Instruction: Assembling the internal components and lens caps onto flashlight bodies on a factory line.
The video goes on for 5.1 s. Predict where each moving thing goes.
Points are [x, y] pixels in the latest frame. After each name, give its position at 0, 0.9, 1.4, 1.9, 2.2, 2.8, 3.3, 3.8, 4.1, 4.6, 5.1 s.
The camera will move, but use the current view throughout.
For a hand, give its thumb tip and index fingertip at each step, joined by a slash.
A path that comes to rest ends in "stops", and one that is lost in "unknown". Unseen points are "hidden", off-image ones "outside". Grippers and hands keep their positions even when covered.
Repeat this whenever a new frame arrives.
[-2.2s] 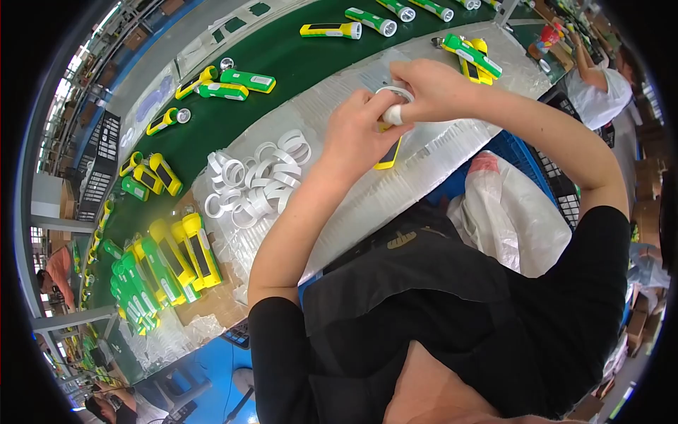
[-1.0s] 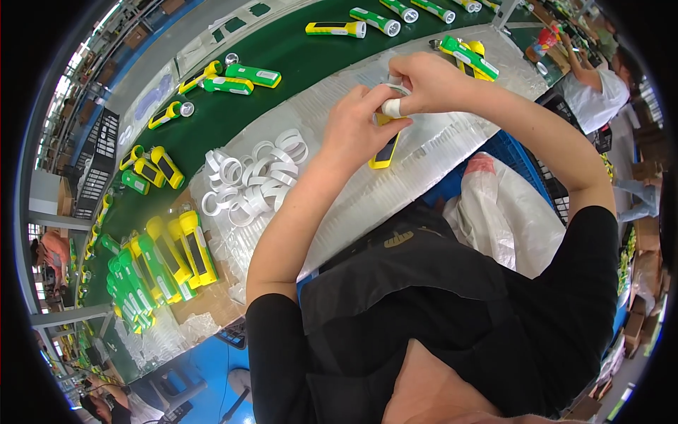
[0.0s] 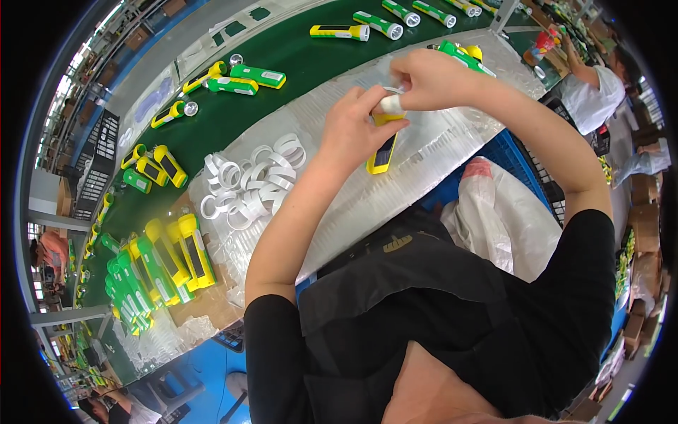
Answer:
green and yellow flashlight: [383, 146] [396, 165] [334, 51] [318, 31] [339, 26] stops
green and yellow flashlight: [258, 76] [258, 76] [252, 53] [290, 57] [384, 96] [419, 201] [453, 200] [462, 166] [453, 155] [408, 156] [355, 116]
white plastic lens ring: [392, 93] [444, 140] [372, 39] [337, 41] [357, 30] stops
clear lens disc: hidden hidden hidden hidden hidden hidden hidden [364, 111] [391, 117] [384, 144] [352, 101]
left hand: [404, 123]/[391, 101] [421, 188]/[427, 151] [312, 76]/[302, 47] [288, 82]/[305, 60] [361, 148]/[389, 137] [352, 114]/[366, 127] [426, 164]/[427, 132] [375, 118]/[364, 95] [394, 125]/[394, 101] [377, 148]/[388, 130] [299, 150]/[284, 140]
right hand: [393, 102]/[408, 83] [420, 131]/[406, 108] [359, 37]/[363, 33] [316, 53]/[327, 55] [351, 61]/[341, 87] [383, 187]/[364, 176] [404, 168]/[388, 153] [430, 145]/[412, 138] [426, 134]/[402, 129] [379, 149]/[362, 145] [348, 105]/[335, 96]

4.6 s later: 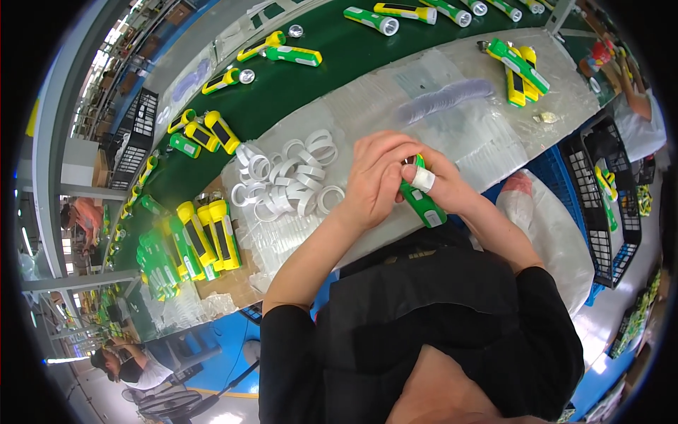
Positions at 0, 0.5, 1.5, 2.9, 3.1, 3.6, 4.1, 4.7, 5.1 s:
green and yellow flashlight: [422, 197] [374, 143] [364, 154] [379, 157] stops
white plastic lens ring: hidden [316, 150] [337, 118] [400, 101] [393, 113] [398, 101] [394, 107] [397, 100] [392, 106]
clear lens disc: [409, 164] [380, 111] [360, 122] hidden hidden hidden hidden hidden hidden
left hand: [401, 168]/[416, 148] [327, 152]/[314, 140] [368, 151]/[355, 121] [415, 133]/[401, 107] [416, 135]/[404, 109] [415, 132]/[403, 106] stops
right hand: [402, 170]/[388, 160] [373, 118]/[364, 102] [355, 138]/[348, 108] [406, 108]/[420, 86] [400, 135]/[406, 102] [396, 117]/[415, 83] [394, 131]/[406, 102] [401, 115]/[423, 86] [395, 133]/[405, 95]

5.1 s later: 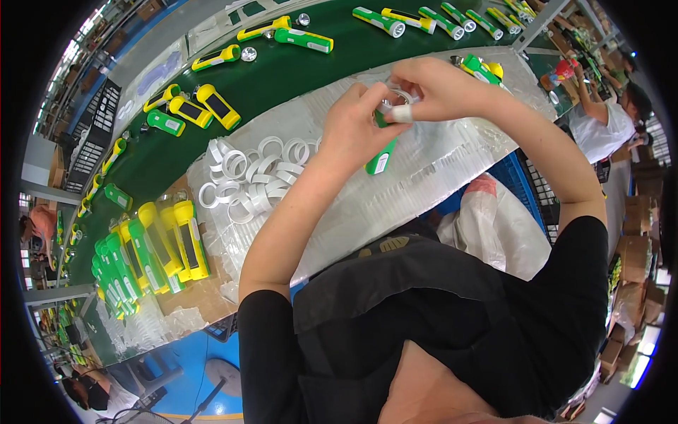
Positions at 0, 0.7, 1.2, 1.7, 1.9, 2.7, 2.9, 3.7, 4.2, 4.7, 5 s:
green and yellow flashlight: [381, 151] [389, 96] [365, 20] [390, 10] stops
green and yellow flashlight: [304, 39] [304, 39] [316, 39] [405, 133] [423, 178] [433, 175] [439, 176] [437, 186] [409, 189] [394, 153] [379, 142]
white plastic lens ring: [398, 102] [417, 87] [381, 32] [405, 20] stops
white plastic lens ring: hidden hidden hidden hidden hidden hidden hidden [329, 147] [329, 147] [327, 150] [330, 101]
clear lens disc: hidden hidden hidden hidden hidden hidden [377, 119] [412, 156] [396, 153] [385, 125] [369, 118]
left hand: [403, 126]/[393, 104] [396, 124]/[387, 90] [338, 32]/[328, 39] [388, 155]/[389, 141] [387, 121]/[384, 102] [389, 124]/[375, 97] [384, 129]/[373, 103] [404, 163]/[415, 143] [386, 159]/[398, 138] [333, 166]/[333, 130] [341, 117]/[325, 83]
right hand: [397, 127]/[400, 95] [401, 91]/[397, 75] [379, 31]/[386, 22] [396, 87]/[365, 101] [399, 164]/[372, 155] [420, 139]/[401, 128] [429, 140]/[406, 129] [412, 171]/[398, 156] [391, 163]/[374, 149] [381, 138]/[367, 117] [362, 129]/[354, 108]

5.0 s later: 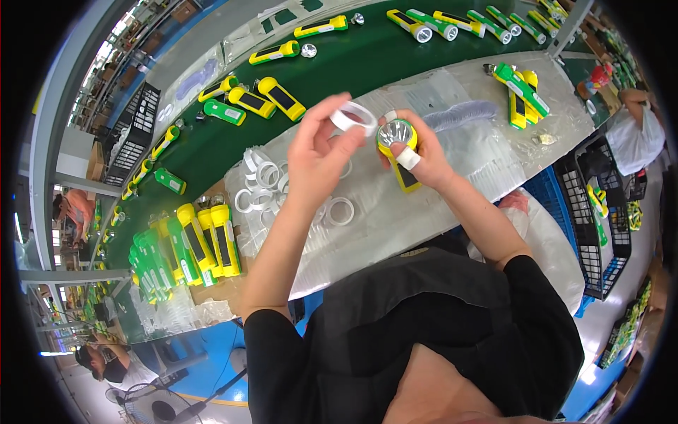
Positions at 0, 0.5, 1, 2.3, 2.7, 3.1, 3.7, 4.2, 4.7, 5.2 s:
green and yellow flashlight: [403, 159] [409, 165] [415, 163] [416, 161] [421, 216] [392, 52] [404, 30] [423, 29] stops
green and yellow flashlight: [321, 28] [321, 28] [321, 28] [321, 28] [321, 28] [321, 28] [359, 9] [437, 116] [441, 202] [461, 197]
white plastic lens ring: [354, 119] [389, 130] [424, 125] [421, 120] [410, 196] [396, 70] [412, 47] [432, 40] stops
clear lens disc: [396, 134] [398, 136] [423, 123] [421, 118] [409, 199] [397, 72] hidden hidden hidden hidden
left hand: [365, 134]/[349, 101] [398, 159]/[390, 133] [426, 157]/[422, 123] [428, 146]/[417, 123] [439, 210]/[414, 186] [389, 78]/[387, 44] [354, 23]/[351, 7] [409, 97]/[398, 66] [413, 168]/[422, 157] [421, 139]/[407, 113]
right hand: [388, 145]/[382, 122] [402, 144]/[387, 119] [437, 144]/[424, 114] [410, 146]/[420, 120] [416, 234]/[386, 203] [394, 58]/[381, 47] [398, 32]/[396, 27] [416, 129]/[409, 102] [412, 187]/[404, 169] [452, 157]/[434, 148]

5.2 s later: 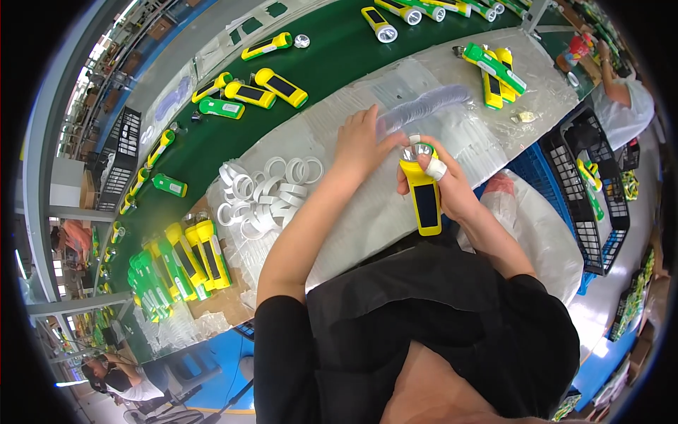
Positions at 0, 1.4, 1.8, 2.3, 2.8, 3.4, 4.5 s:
green and yellow flashlight: [424, 194] [376, 183] [372, 173] [370, 177] [368, 164] [383, 171] [390, 167]
white plastic lens ring: hidden hidden [309, 145] [378, 121] [347, 133] [367, 136] [399, 124]
clear lens disc: [386, 124] [367, 152] [362, 149] [355, 142] [349, 135] [367, 136] [399, 122]
left hand: [393, 133]/[376, 108] [342, 168]/[336, 139] [321, 158]/[321, 131] [389, 140]/[365, 123] [351, 153]/[343, 137] [375, 165]/[374, 136] [413, 148]/[404, 122]
right hand: [420, 150]/[403, 142] [365, 161]/[351, 145] [357, 160]/[351, 136] [345, 189]/[339, 147] [345, 153]/[346, 118] [383, 150]/[371, 113] [407, 144]/[406, 116]

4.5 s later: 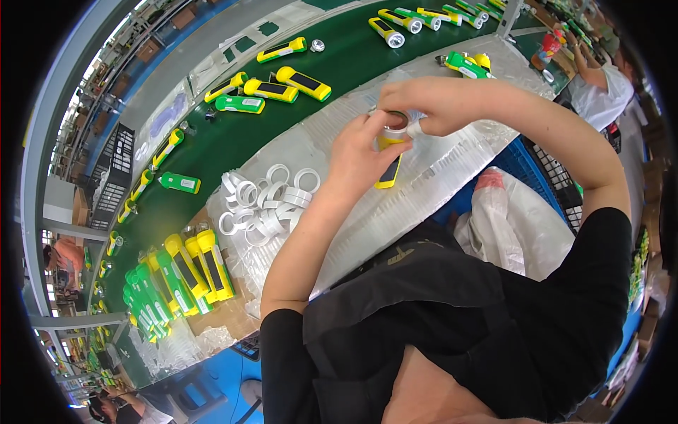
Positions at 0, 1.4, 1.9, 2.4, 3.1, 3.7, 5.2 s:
green and yellow flashlight: [390, 162] [387, 162] [389, 197] [201, 135] stops
pair of yellow and green flashlights: [288, 87] [288, 87] [288, 87] [293, 78] [320, 53] [509, 62] [526, 76]
green and yellow flashlight: [239, 104] [239, 104] [239, 104] [239, 104] [276, 65] [445, 73] [481, 108]
green and yellow flashlight: [282, 50] [282, 50] [282, 50] [282, 50] [282, 50] [282, 50] [322, 22]
white plastic lens ring: [395, 123] [390, 114] [359, 157] [199, 146] [209, 151] stops
clear lens disc: [395, 121] [390, 114] [360, 156] hidden hidden hidden hidden
left hand: [410, 144]/[399, 120] [403, 142]/[394, 118] [387, 167]/[357, 159] [208, 135]/[198, 134] [271, 82]/[265, 80] [464, 74]/[453, 66] [311, 37]/[311, 33]
right hand: [405, 138]/[401, 115] [388, 132]/[381, 89] [388, 227]/[369, 212] [322, 89]/[325, 69] [328, 74]/[337, 59] [508, 80]/[518, 72] [536, 81]/[537, 78]

